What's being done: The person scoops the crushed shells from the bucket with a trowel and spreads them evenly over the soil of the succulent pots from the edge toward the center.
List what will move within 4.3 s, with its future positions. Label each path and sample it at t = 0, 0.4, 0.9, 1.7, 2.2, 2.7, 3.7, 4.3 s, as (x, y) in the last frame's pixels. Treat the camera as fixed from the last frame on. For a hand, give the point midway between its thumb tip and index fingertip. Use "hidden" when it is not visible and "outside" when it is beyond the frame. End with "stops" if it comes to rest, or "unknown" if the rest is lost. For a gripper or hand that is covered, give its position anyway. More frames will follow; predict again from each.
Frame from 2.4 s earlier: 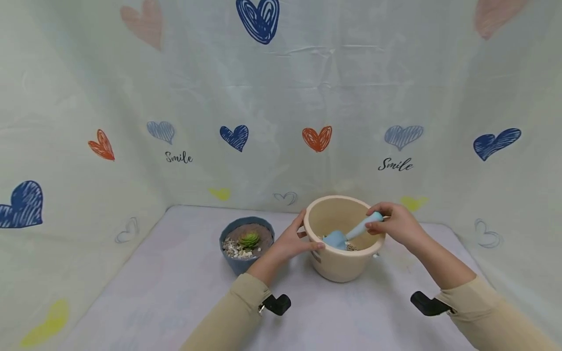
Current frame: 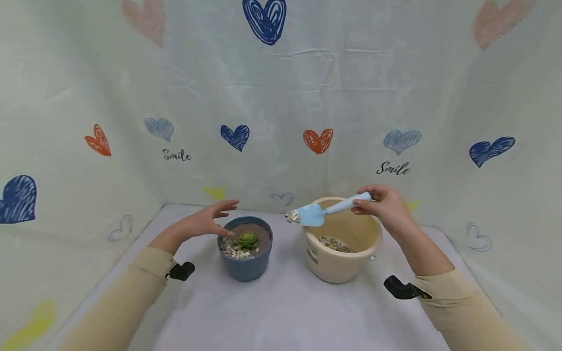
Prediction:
light blue plastic trowel: (328, 211) (296, 213) (272, 217) (261, 220) (260, 219) (259, 219) stops
left hand: (232, 218) (225, 230) (230, 236) (231, 238) stops
right hand: (354, 198) (320, 199) (289, 203) (274, 204) (270, 203) (267, 203) (258, 204) (254, 207)

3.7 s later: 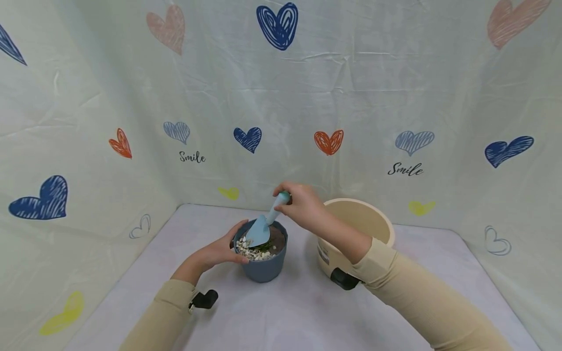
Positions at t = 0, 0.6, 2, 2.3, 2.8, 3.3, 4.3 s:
light blue plastic trowel: (269, 218) (267, 218) (313, 215) (340, 210) (368, 217) (375, 236) (372, 238)
right hand: (270, 204) (267, 207) (330, 202) (359, 198) (384, 207) (381, 225) (377, 233)

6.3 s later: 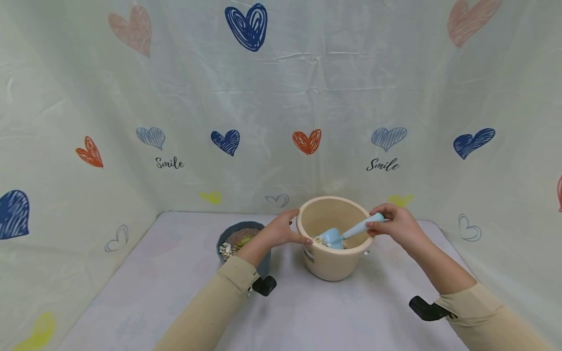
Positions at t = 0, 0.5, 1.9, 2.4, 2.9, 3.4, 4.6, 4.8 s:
light blue plastic trowel: (348, 233) (353, 229) (302, 215) (273, 219) (259, 223) (254, 222) (251, 218) (251, 217)
left hand: (305, 227) (304, 226) (248, 219) (227, 230) (224, 244) (228, 243) stops
right hand: (367, 221) (376, 218) (325, 202) (291, 206) (272, 209) (263, 206) (255, 201) (256, 200)

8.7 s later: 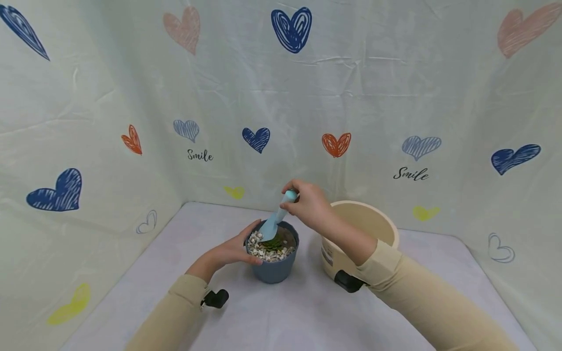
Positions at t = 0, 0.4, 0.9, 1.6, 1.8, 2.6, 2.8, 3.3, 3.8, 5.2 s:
light blue plastic trowel: (278, 216) (277, 215) (280, 217) (283, 221) (288, 219) (355, 221) (371, 221) (385, 231) (387, 233) (373, 244)
left hand: (258, 241) (260, 240) (260, 242) (261, 242) (261, 243) (297, 224) (314, 227) (337, 228) stops
right hand: (278, 201) (280, 199) (283, 201) (285, 207) (293, 207) (376, 213) (397, 210) (405, 220) (398, 224) (377, 239)

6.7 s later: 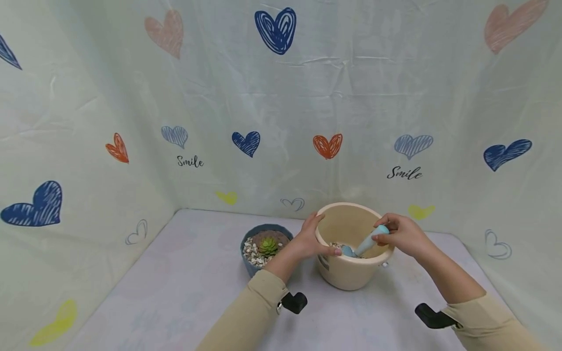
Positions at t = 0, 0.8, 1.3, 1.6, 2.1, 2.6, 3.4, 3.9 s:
light blue plastic trowel: (364, 245) (360, 243) (361, 240) (362, 238) (367, 235) (374, 230) (340, 219) (310, 222)
right hand: (372, 236) (376, 230) (381, 228) (384, 227) (392, 224) (404, 219) (367, 207) (335, 211)

